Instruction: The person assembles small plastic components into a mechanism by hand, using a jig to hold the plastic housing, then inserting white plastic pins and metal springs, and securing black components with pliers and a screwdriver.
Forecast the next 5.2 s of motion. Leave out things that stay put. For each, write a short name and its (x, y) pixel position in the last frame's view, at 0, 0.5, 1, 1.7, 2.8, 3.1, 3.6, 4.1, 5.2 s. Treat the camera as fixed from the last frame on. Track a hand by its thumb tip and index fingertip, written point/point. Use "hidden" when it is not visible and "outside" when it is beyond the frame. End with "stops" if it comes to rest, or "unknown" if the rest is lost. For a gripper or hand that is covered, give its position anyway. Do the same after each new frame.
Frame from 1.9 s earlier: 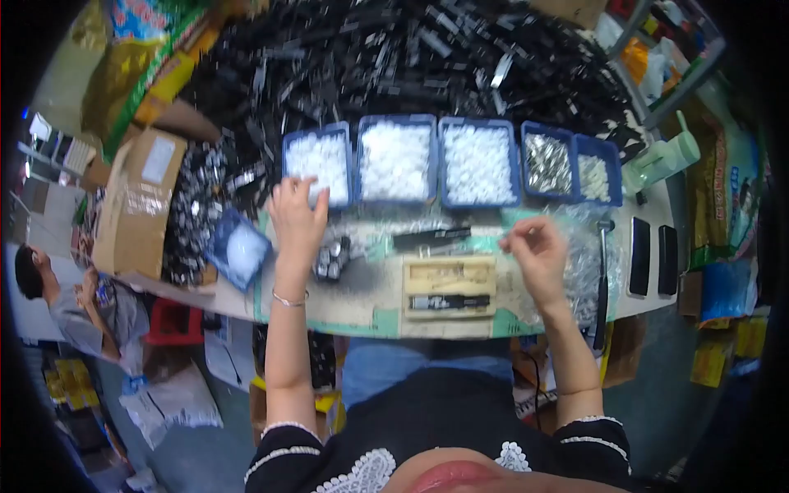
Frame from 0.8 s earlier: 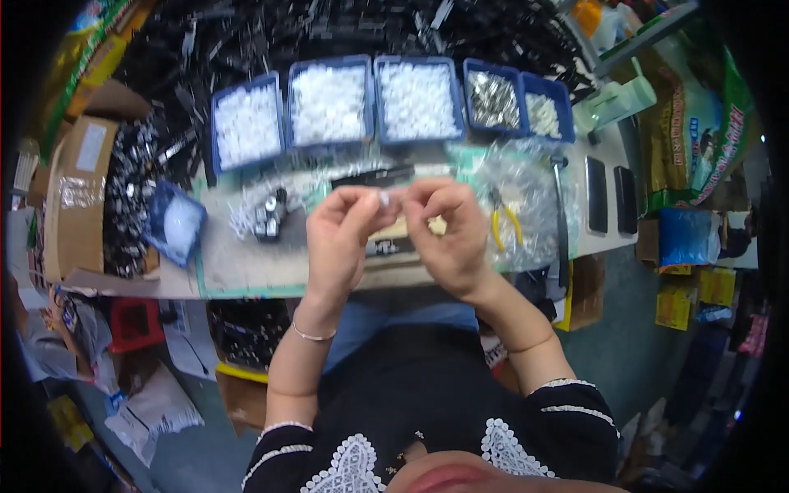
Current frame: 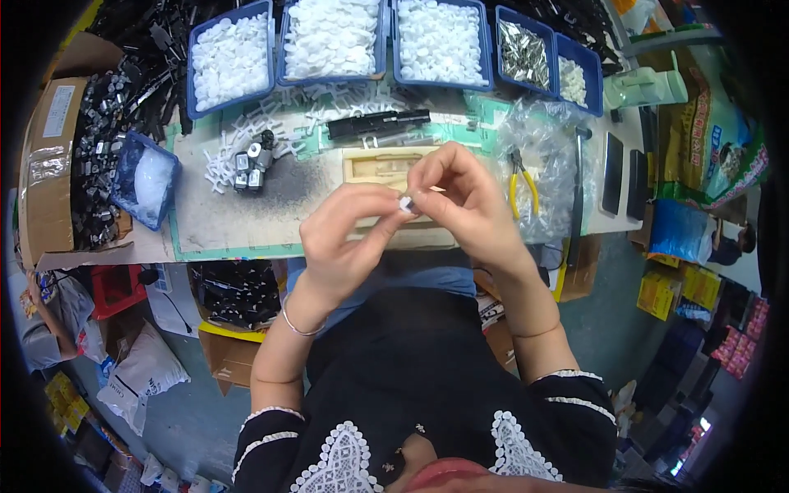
small white plastic piece: (406, 205) (406, 233) (411, 204) (406, 205) hidden hidden hidden hidden hidden
gray plastic tube: hidden hidden hidden hidden hidden hidden (491, 127) (476, 128) (442, 131)
thin metal pin: (411, 197) (409, 224) hidden hidden hidden hidden hidden hidden hidden
left hand: (396, 209)/(387, 203) (408, 247)/(389, 230) (384, 238)/(388, 213) (404, 240)/(408, 216) (292, 151)/(290, 148) (293, 158)/(300, 145) (298, 183)/(311, 154) (305, 174)/(305, 158) (156, 176)/(154, 169)
right hand: (416, 198)/(432, 184) (423, 240)/(421, 228) (426, 212)/(432, 208) (428, 213)/(419, 196) (546, 146)/(551, 143) (557, 155)/(556, 150) (510, 134)/(502, 120) (482, 143)/(483, 131) (437, 142)/(441, 110)

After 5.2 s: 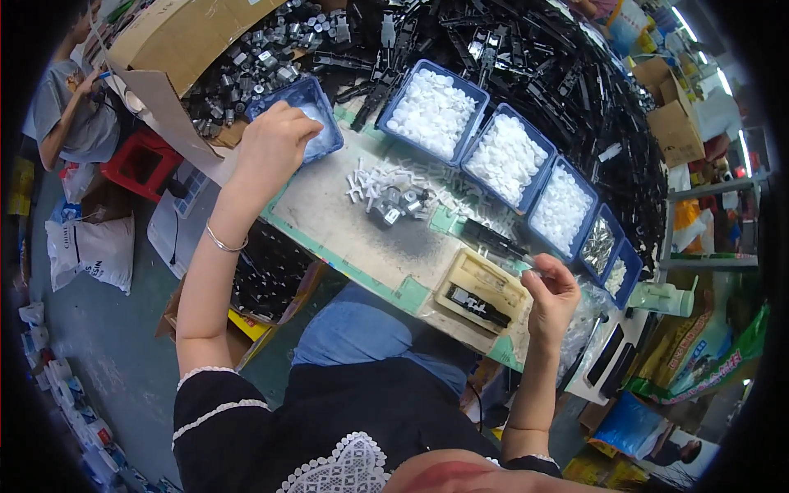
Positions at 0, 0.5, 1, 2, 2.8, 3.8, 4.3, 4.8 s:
white forked plastic plunger: hidden (337, 149) (465, 255) (496, 319) (479, 315) (479, 300) stops
gray plastic tube: (531, 271) (529, 276) (490, 268) (503, 323) (494, 327) (493, 314) stops
left hand: (310, 134)/(314, 128) (325, 149)/(328, 142) (451, 243)/(454, 233) (478, 321)/(492, 314) (463, 312)/(474, 302) (461, 308)/(481, 292) (487, 68)/(483, 46) (550, 98)/(548, 90)
right hand: (525, 277)/(540, 258) (516, 287)/(532, 264) (483, 294)/(499, 266) (491, 337)/(496, 306) (490, 351)/(503, 334) (508, 328)/(527, 315) (525, 321)/(535, 311) (551, 266)/(578, 248)

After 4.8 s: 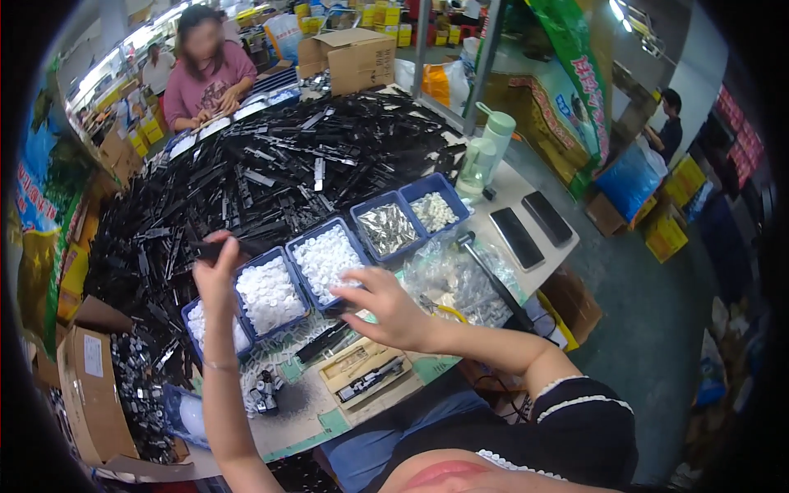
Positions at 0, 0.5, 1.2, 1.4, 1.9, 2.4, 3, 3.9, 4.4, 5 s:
black plastic cover: (210, 251) (369, 380) (333, 380) (362, 381) (370, 375) (373, 373) (372, 374) (360, 380) (360, 380) (373, 374)
small yellow-and-black mallet: (492, 276) (492, 276) (474, 248) (473, 238) (448, 277) (414, 348) (428, 334) (359, 396) (378, 316) (483, 243)
left hand: (228, 241)/(227, 234) (357, 392)/(354, 375) (327, 400)/(317, 383) (350, 398)/(343, 381) (369, 391)/(363, 375) (368, 387)/(361, 380) (369, 388)/(362, 373) (403, 408)/(401, 405) (391, 410)/(391, 406) (375, 384)/(363, 368)
right hand: (347, 316)/(336, 290) (384, 385)/(378, 360) (473, 251)/(473, 237) (471, 241)/(477, 226) (455, 280)/(452, 283) (418, 358)/(404, 342) (428, 344)/(418, 333) (362, 400)/(344, 390) (389, 321)/(385, 303) (488, 250)/(487, 237)

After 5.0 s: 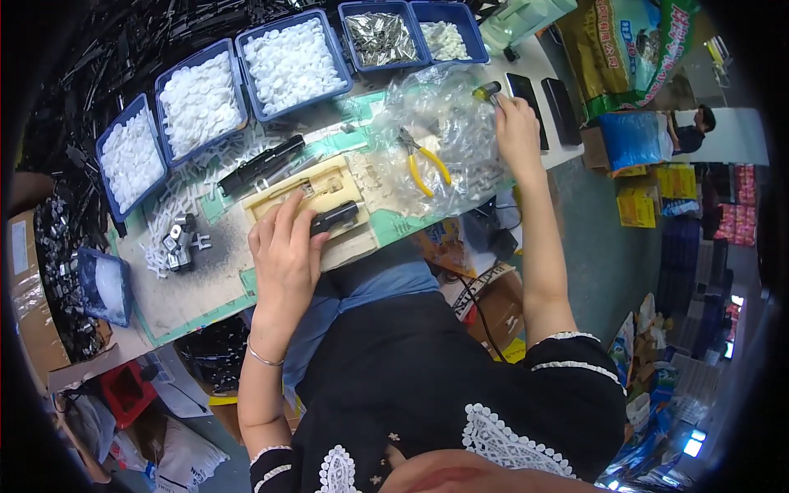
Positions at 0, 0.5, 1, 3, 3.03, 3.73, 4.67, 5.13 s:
black plastic housing: (320, 226) (271, 211) (280, 222) (248, 342) (251, 344) (230, 390) hidden hidden
black plastic housing: (263, 165) (263, 165) (263, 165) (263, 165) (263, 165) (263, 165) (249, 172) (255, 197)
black plastic cover: (320, 221) (268, 206) (277, 217) (245, 346) (249, 347) (230, 390) hidden hidden
clear plastic bag of parts: (441, 136) (441, 125) (454, 122) (462, 117) stops
yellow-handled pliers: (420, 160) (420, 160) (420, 160) (423, 161) (424, 165) (401, 172) stops
left hand: (320, 234)/(309, 210) (290, 216)/(278, 193) (284, 212)/(279, 180) (253, 335)/(265, 318) (250, 338)/(262, 323) (234, 387)/(238, 386) (237, 373)/(249, 388) (196, 306)/(165, 302)
right hand: (496, 112)/(499, 99) (463, 70)/(456, 77) (497, 123)/(505, 117) (415, 170)/(429, 158) (413, 171)/(427, 159) (310, 127)/(303, 122) (292, 157)/(282, 145) (300, 184)/(292, 179)

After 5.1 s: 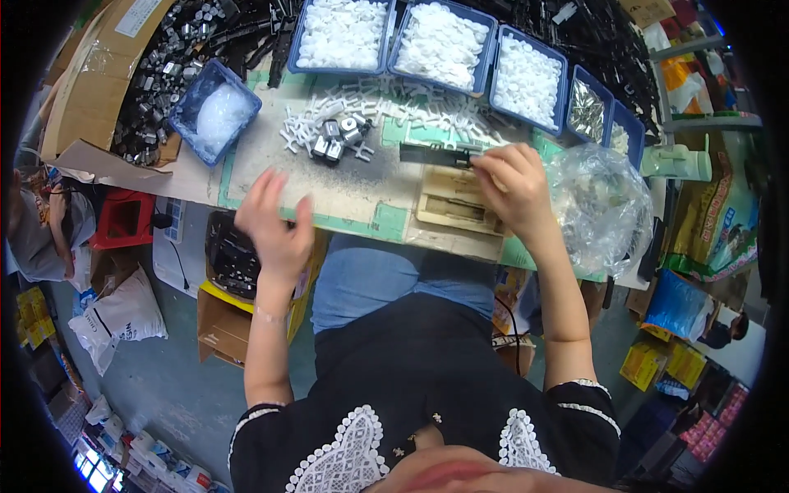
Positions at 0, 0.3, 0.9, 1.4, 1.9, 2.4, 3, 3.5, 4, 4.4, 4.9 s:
black plastic housing: (444, 155) (464, 214) (468, 205) (468, 207) stops
small white plastic piece: hidden hidden hidden hidden hidden hidden hidden (514, 72) (481, 144) (468, 174) (454, 234)
thin metal pin: hidden hidden hidden hidden hidden hidden hidden hidden (496, 149) (483, 177) hidden
left hand: (298, 200)/(274, 175) (346, 143)/(357, 122) (367, 136)/(366, 134) (453, 212)/(444, 200) (445, 231)/(444, 206) (442, 230)/(440, 218) (509, 80)/(511, 70) (524, 78)/(520, 72) (463, 138)/(479, 137) (453, 171)/(465, 166) (437, 249)/(451, 236)
right hand: (480, 172)/(480, 165) (496, 232)/(495, 224) (489, 224)/(503, 219) (459, 223)/(461, 206) (456, 211)/(457, 202) (546, 132)/(549, 120) (573, 104)/(577, 109) (578, 113)/(579, 113) (500, 159)/(511, 156) (489, 187)/(498, 190) (467, 239)/(471, 230)

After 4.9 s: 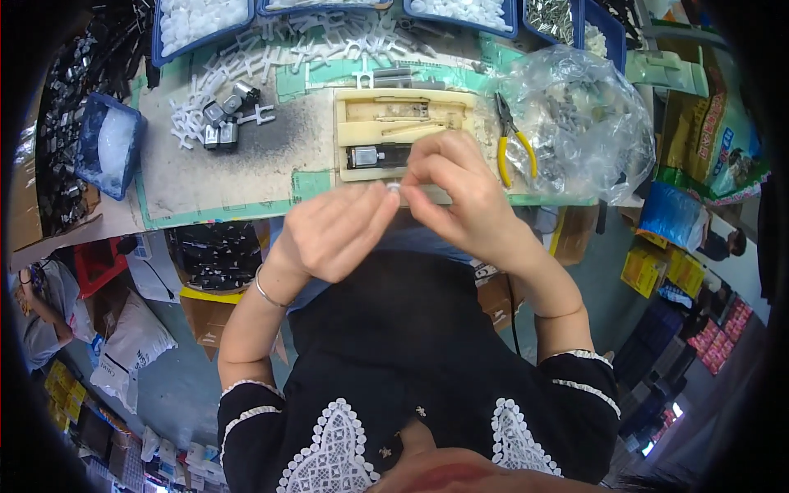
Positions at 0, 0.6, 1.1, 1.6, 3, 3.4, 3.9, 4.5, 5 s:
small white plastic piece: (393, 189) (391, 155) stops
small white plastic piece: hidden hidden hidden hidden (403, 191) (404, 165) (401, 157) stops
left hand: (377, 211)/(389, 194) (393, 174)/(383, 170) (341, 3)/outside outside (398, 197)/(384, 149) (391, 208)/(391, 182) (404, 206)/(402, 170) (371, 162)/(366, 141) (224, 8)/(215, 16)
right hand: (411, 191)/(414, 180) (483, 64)/(498, 54) (534, 12)/(536, 9) (535, 13)/(535, 8) (425, 200)/(418, 183) (418, 173)/(419, 164) (419, 172)/(414, 163) (545, 2)/(550, 2) (537, 13)/(537, 12)

